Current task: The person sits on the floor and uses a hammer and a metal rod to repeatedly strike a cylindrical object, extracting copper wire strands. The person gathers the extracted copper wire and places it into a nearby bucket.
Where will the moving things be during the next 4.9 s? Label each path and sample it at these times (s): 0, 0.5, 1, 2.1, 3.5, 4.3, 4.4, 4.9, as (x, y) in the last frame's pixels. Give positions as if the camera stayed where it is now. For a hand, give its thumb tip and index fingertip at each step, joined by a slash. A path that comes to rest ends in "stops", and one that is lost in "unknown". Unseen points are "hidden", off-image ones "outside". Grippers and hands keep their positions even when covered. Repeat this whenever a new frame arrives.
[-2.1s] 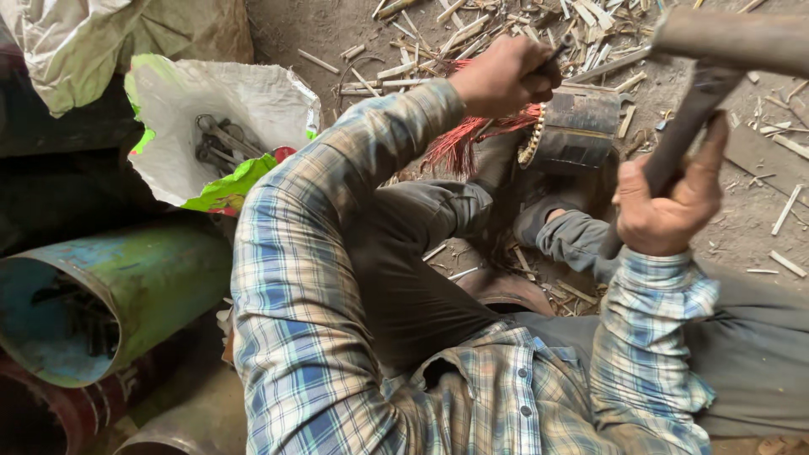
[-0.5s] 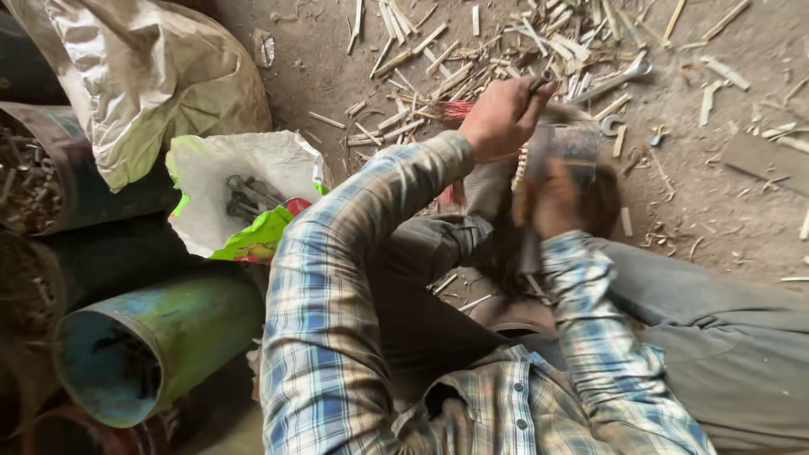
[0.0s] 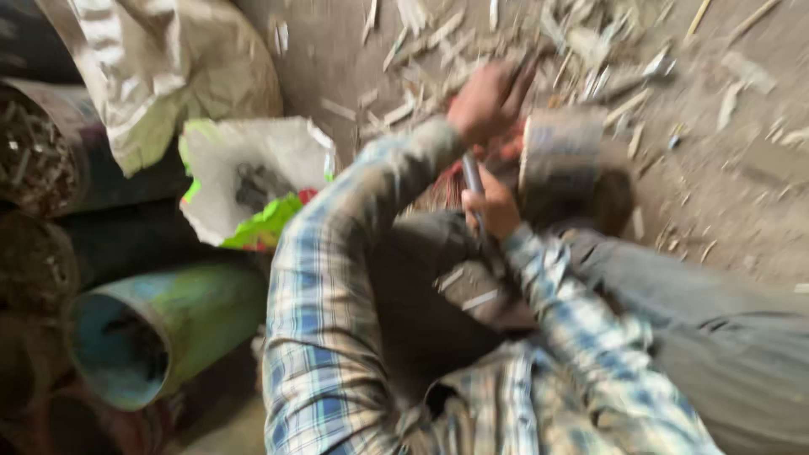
hammer: (473, 177) (645, 184) (546, 166) (630, 201) stops
thin metal rod: (518, 73) (547, 57) (498, 36) (422, 110) (696, 319) (795, 90) (792, 90) outside
bunch of copper wire strands: (487, 154) (487, 154) (487, 154) (490, 124) hidden (477, 97) (477, 97) (492, 131)
left hand: (542, 70)/(544, 80) (559, 56)/(545, 82) (507, 38)/(498, 65) (492, 140)/(480, 147) (764, 322)/outside (603, 82)/(603, 79) (544, 95)/(551, 100) (481, 138)/(478, 126)
right hand: (468, 190)/(462, 162) (642, 160)/(653, 162) (536, 185)/(547, 140) (529, 188)/(564, 129) (799, 154)/(795, 104) (787, 116)/(779, 117) (781, 121)/(771, 123) (806, 128)/(808, 132)

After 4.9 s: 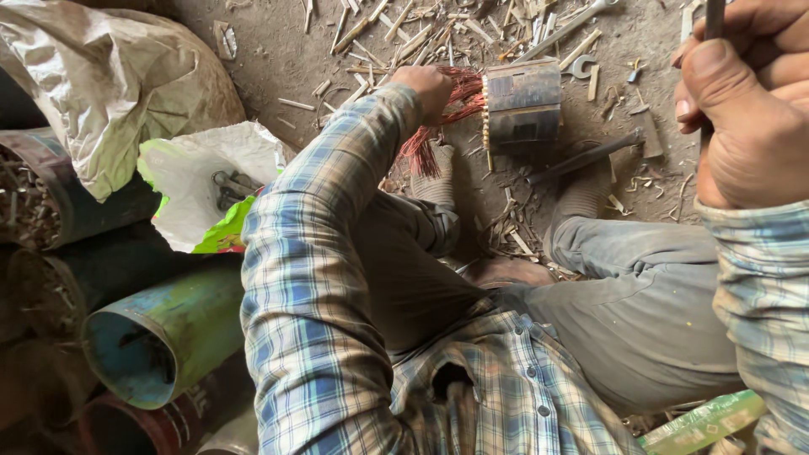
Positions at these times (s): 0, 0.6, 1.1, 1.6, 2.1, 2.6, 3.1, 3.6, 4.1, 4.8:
thin metal rod: (714, 32) (711, 35) (709, 18) (684, 32) (652, 78) (656, 98) (656, 104) (658, 89) (542, 87) (532, 100)
bunch of copper wire strands: (445, 104) (446, 118) (429, 112) (431, 113) (412, 83) (432, 120) (426, 79) (427, 78) (442, 119) (441, 91)
left hand: (437, 112)/(432, 101) (447, 76)/(447, 79) (419, 68)/(408, 78) (426, 41)/(424, 60) (523, 49)/(509, 60) (422, 64)/(419, 71) (472, 89)/(455, 88) (482, 102)/(468, 94) (482, 59)/(476, 76) (462, 116)/(464, 118)
right hand: (706, 55)/(714, 58) (710, 57)/(708, 61) (698, 47)/(690, 59) (685, 41)/(683, 29) (642, 88)/(641, 75) (645, 104)/(642, 87) (629, 108)/(628, 91) (653, 89)/(631, 80) (524, 91)/(522, 88) (502, 95)/(513, 100)

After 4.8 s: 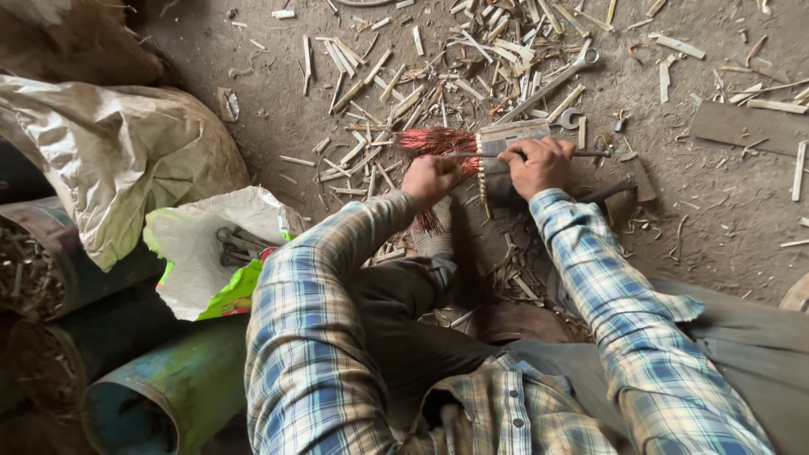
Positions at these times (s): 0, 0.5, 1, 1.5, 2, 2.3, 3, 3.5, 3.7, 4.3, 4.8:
hammer: (609, 191) (609, 191) (609, 191) (609, 191) (609, 191) (609, 191) (609, 191) (609, 191) (609, 191) (609, 191) (591, 196)
thin metal rod: (525, 155) (532, 162) (528, 160) (545, 146) (545, 138) (543, 141) (523, 166) (517, 165) (521, 166) (523, 122) (525, 114)
bunch of copper wire strands: (436, 149) (430, 155) (430, 155) (429, 141) (424, 141) (424, 143) (432, 145) (429, 140) (431, 134) (422, 134) (422, 134)
left hand: (458, 172)/(460, 173) (507, 190)/(501, 174) (509, 214)/(511, 205) (490, 158)/(492, 149) (496, 161)/(496, 157) (491, 154)/(491, 150) (442, 150)/(444, 151) (438, 158)/(442, 158) (466, 171)/(466, 171) (495, 140)/(497, 128) (527, 123)/(516, 126)
right hand: (496, 152)/(506, 156) (499, 155)/(508, 160) (499, 170)/(505, 166) (511, 139)/(517, 154) (512, 147)/(516, 156) (508, 151)/(512, 158) (498, 163)/(512, 164) (498, 154)/(507, 163) (500, 152)/(504, 169) (523, 131)/(532, 146) (559, 194)/(609, 190)

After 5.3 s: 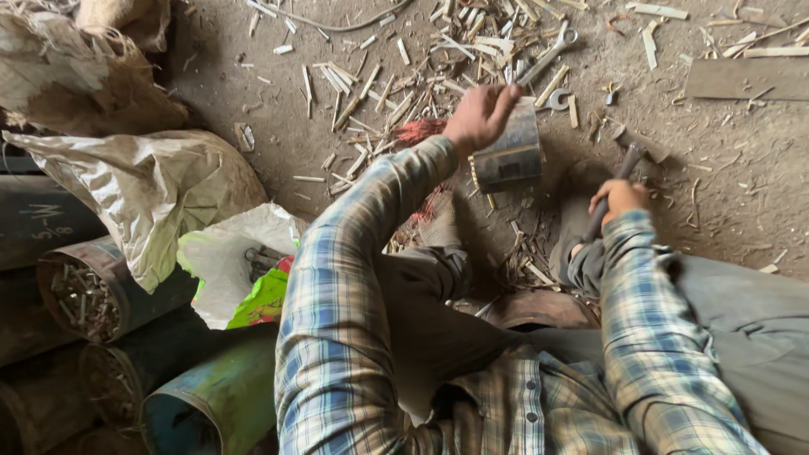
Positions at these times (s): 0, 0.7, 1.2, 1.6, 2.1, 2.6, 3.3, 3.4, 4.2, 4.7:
hammer: (616, 187) (490, 186) (458, 202) (586, 147) (440, 181) (501, 168) (578, 151) stops
thin metal rod: (508, 86) (520, 114) (495, 112) (517, 91) (462, 87) (336, 77) (409, 11) (409, 18) (598, 28) (585, 111)
left hand: (517, 90)/(512, 114) (527, 116)/(513, 128) (510, 108)/(510, 119) (527, 100)/(513, 122) (271, 41)/(297, 74) outside/(294, 36) outside outside (604, 61)/(622, 30) (568, 86)/(590, 93)
right hand: (601, 176)/(610, 173) (485, 200)/(493, 160) (457, 208)/(461, 176) (558, 152)/(589, 137) (430, 197)/(432, 156) (526, 140)/(523, 108) (540, 130)/(523, 130) (532, 113)/(525, 93) (594, 101)/(579, 120) (563, 151)/(574, 163)

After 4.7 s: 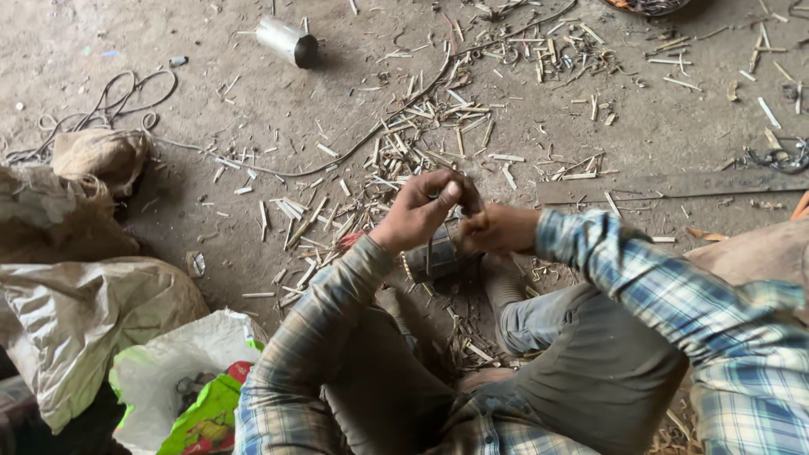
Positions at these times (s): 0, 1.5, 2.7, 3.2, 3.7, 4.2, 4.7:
thin metal rod: (465, 196) hidden (450, 192) (483, 225) (486, 221) (484, 224) (484, 229)
bunch of copper wire strands: (351, 241) (351, 241) (364, 244) (362, 246) (351, 245) (365, 252) (373, 253)
left hand: (452, 183)/(465, 187) (442, 171)/(444, 177) (392, 266)/(388, 266) (383, 256)/(385, 256) (392, 248)/(390, 252) (388, 250)/(383, 250) (391, 251)/(387, 263)
right hand: (465, 234)/(474, 241) (606, 180)/(598, 187) (470, 200)/(456, 193) (488, 227)/(482, 220) (491, 224)/(482, 218) (484, 228)/(477, 222) (482, 232)/(476, 228)

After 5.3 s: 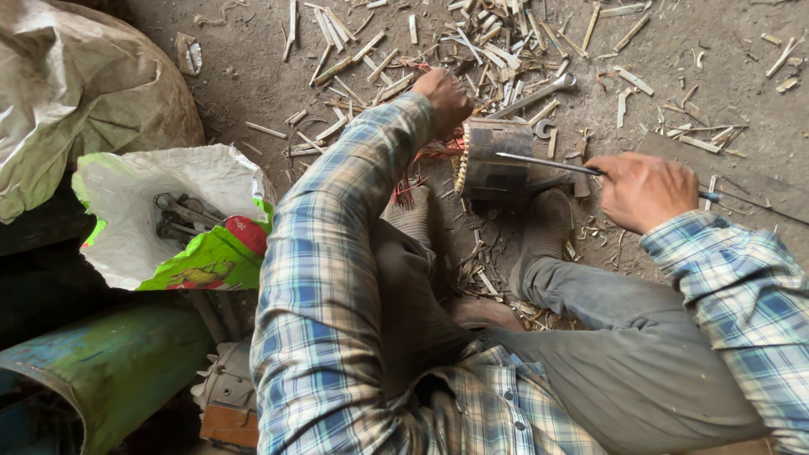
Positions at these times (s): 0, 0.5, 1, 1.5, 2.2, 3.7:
thin metal rod: (600, 173) (530, 152) (506, 159) (495, 164) (487, 165) (502, 151)
bunch of copper wire strands: (430, 145) (438, 148) (420, 152) (418, 129) (415, 133) (420, 118)
left hand: (447, 105)/(435, 115) (480, 102)/(464, 116) (450, 138)/(457, 139) (453, 140)/(442, 144) (461, 166)/(458, 170) (475, 148)/(467, 149)
right hand: (607, 177)/(590, 165) (521, 155)/(526, 145) (516, 156)/(519, 157) (513, 154)/(522, 157) (486, 174)/(493, 170) (510, 155)/(507, 166)

